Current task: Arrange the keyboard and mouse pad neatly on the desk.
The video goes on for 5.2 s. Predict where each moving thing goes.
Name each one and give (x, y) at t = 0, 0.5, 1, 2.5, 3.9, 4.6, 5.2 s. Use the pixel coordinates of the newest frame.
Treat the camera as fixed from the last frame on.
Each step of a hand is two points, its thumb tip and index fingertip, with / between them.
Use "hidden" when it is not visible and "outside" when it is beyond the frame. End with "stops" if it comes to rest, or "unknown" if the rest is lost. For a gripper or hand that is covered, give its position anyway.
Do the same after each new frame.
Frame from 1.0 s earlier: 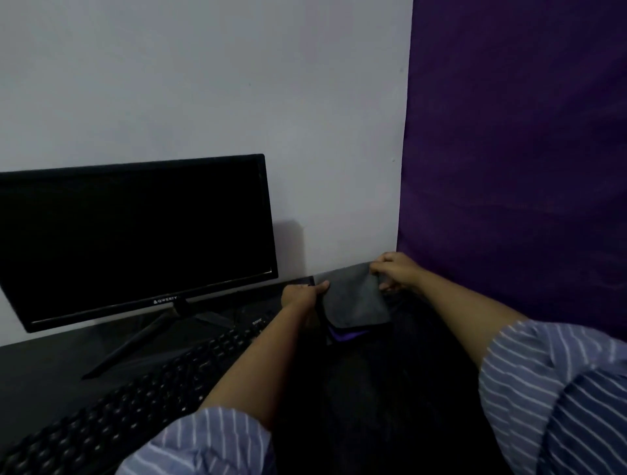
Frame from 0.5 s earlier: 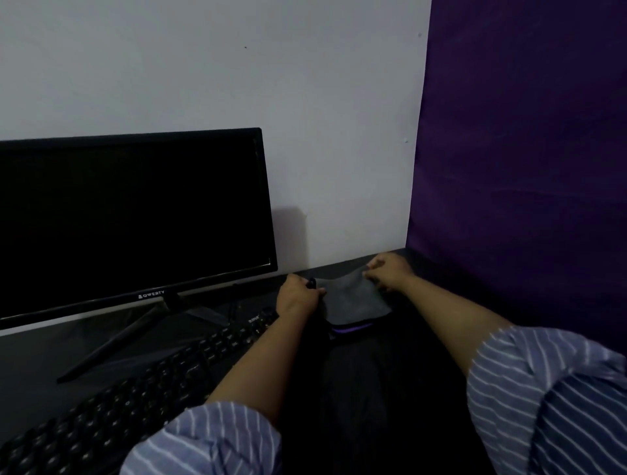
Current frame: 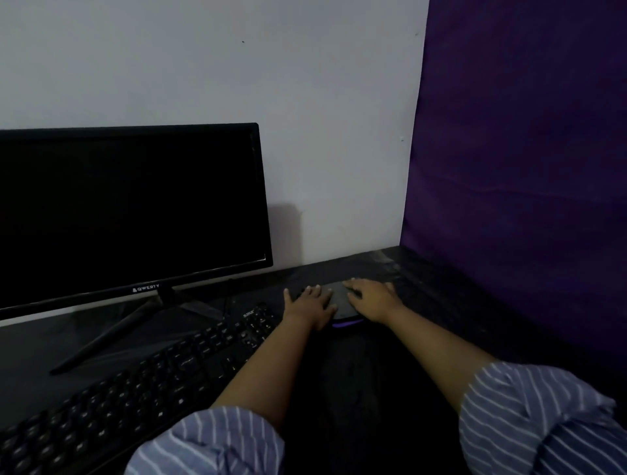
black keyboard: (137, 394) (137, 394) (173, 362) (189, 353) (201, 313) stops
left hand: (335, 304)/(330, 287) (278, 316)/(277, 300) (115, 393)/(104, 366) outside (63, 382)/outside (65, 371)/outside (67, 370)/outside
right hand: (349, 292)/(344, 279) (341, 303)/(328, 303) (241, 359)/(243, 336) (215, 395)/(279, 317) (211, 332)/(283, 299) (214, 322)/(284, 295) (214, 322)/(281, 286)

